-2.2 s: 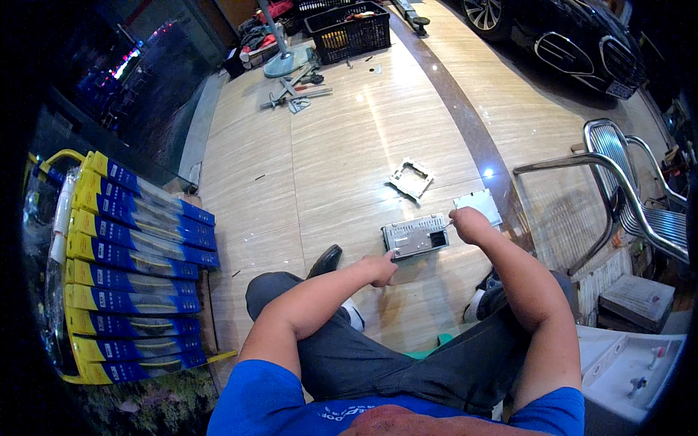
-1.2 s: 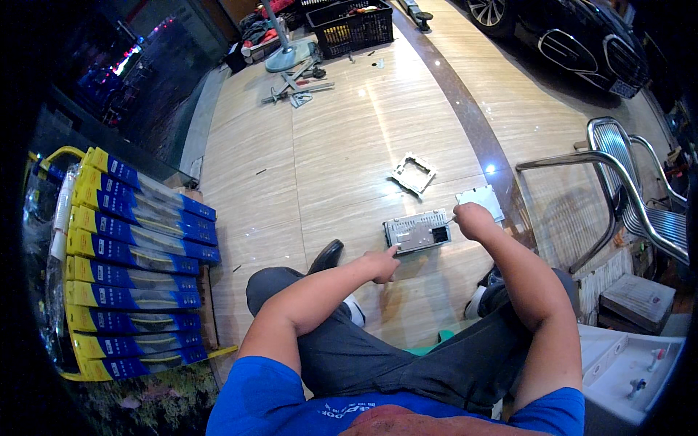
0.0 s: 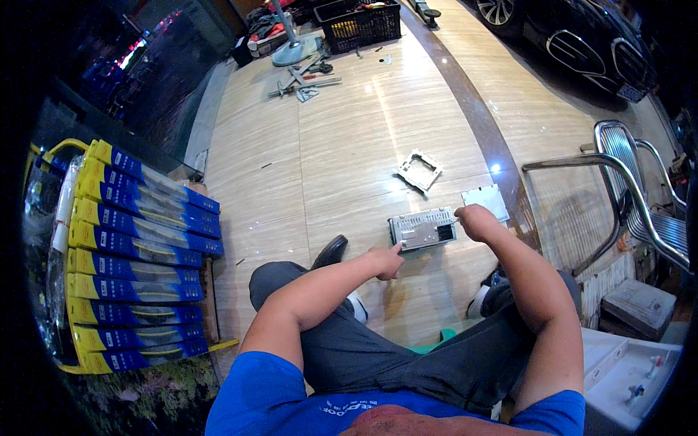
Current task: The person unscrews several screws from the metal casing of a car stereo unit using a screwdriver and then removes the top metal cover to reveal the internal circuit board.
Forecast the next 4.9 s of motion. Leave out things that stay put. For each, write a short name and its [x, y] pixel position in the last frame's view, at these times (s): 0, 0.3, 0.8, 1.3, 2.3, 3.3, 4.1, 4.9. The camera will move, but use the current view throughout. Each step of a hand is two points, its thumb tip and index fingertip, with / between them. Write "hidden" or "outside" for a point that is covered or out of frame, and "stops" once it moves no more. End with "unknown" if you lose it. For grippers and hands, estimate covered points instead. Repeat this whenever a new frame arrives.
right hand: [461, 221]/[461, 218] [466, 220]/[464, 219] [468, 217]/[464, 216] [465, 217]/[465, 217] [468, 217]/[464, 217] [467, 218]/[463, 218] [467, 218]/[465, 218] [476, 221]/[474, 221]

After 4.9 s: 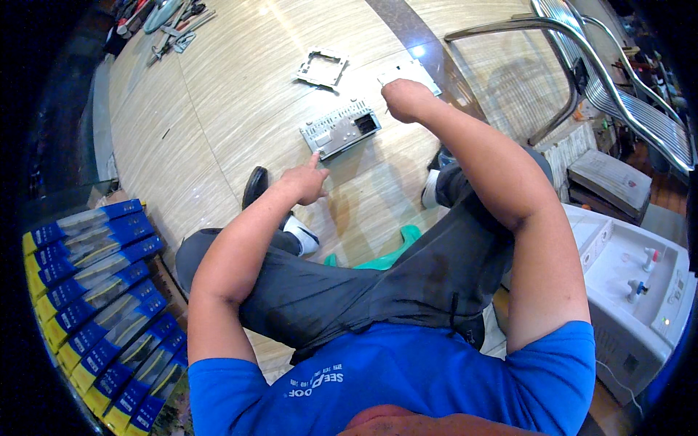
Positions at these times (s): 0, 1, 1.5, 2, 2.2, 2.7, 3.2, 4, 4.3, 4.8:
thin screwdriver: [384, 96] [440, 101] [435, 98] [429, 106] [426, 111] [403, 105] [396, 101] [410, 95] [412, 61] [364, 19]
left hand: [324, 196]/[325, 172] [324, 178]/[321, 158] [327, 184]/[327, 163] [327, 185]/[323, 170] [324, 183]/[319, 169] [325, 193]/[323, 173] [325, 195]/[325, 175] [326, 193]/[322, 178] [332, 174]/[333, 161] [333, 48]/[351, 54]
right hand: [399, 102]/[397, 104] [449, 105]/[445, 104] [442, 100]/[439, 101] [432, 104]/[431, 104] [428, 116]/[429, 116] [402, 104]/[404, 104] [399, 106]/[401, 104] [405, 104]/[408, 105] [400, 69]/[401, 73] [349, 47]/[349, 47]

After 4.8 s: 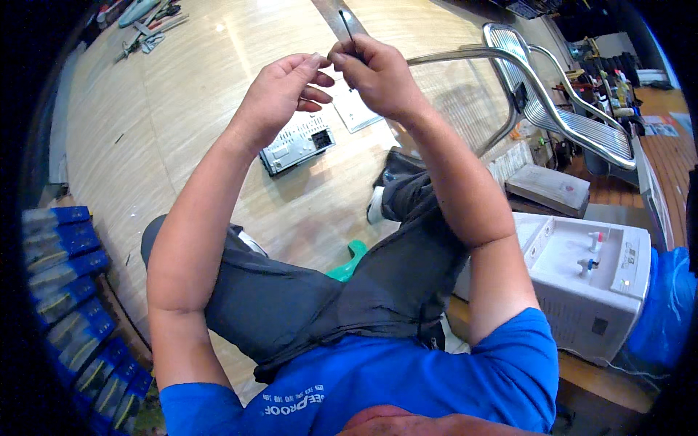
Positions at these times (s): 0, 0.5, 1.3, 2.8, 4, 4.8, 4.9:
thin screwdriver: [349, 35] [320, 27] [341, 35] [322, 105] [332, 108] [334, 48] [338, 51]
left hand: [318, 56]/[328, 65] [308, 46]/[311, 64] [317, 36]/[334, 46] [286, 207]/[291, 185] [285, 207]/[290, 188] [279, 204]/[291, 187] [279, 205]/[288, 190]
right hand: [331, 58]/[330, 59] [316, 55]/[315, 52] [340, 38]/[339, 39] [329, 114]/[331, 113] [322, 116]/[332, 127] [335, 60]/[331, 42] [342, 61]/[344, 45]

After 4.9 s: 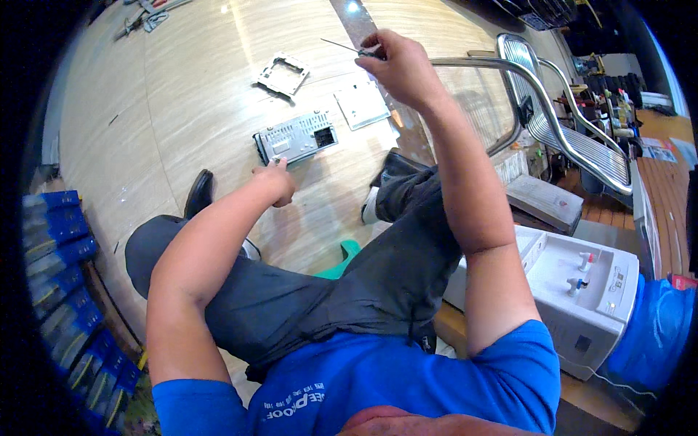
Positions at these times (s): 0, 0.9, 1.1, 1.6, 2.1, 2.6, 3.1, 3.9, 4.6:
thin screwdriver: [357, 50] [339, 107] [337, 107] stops
right hand: [360, 61]/[363, 45] [351, 104]/[348, 103] [349, 105]/[345, 104] stops

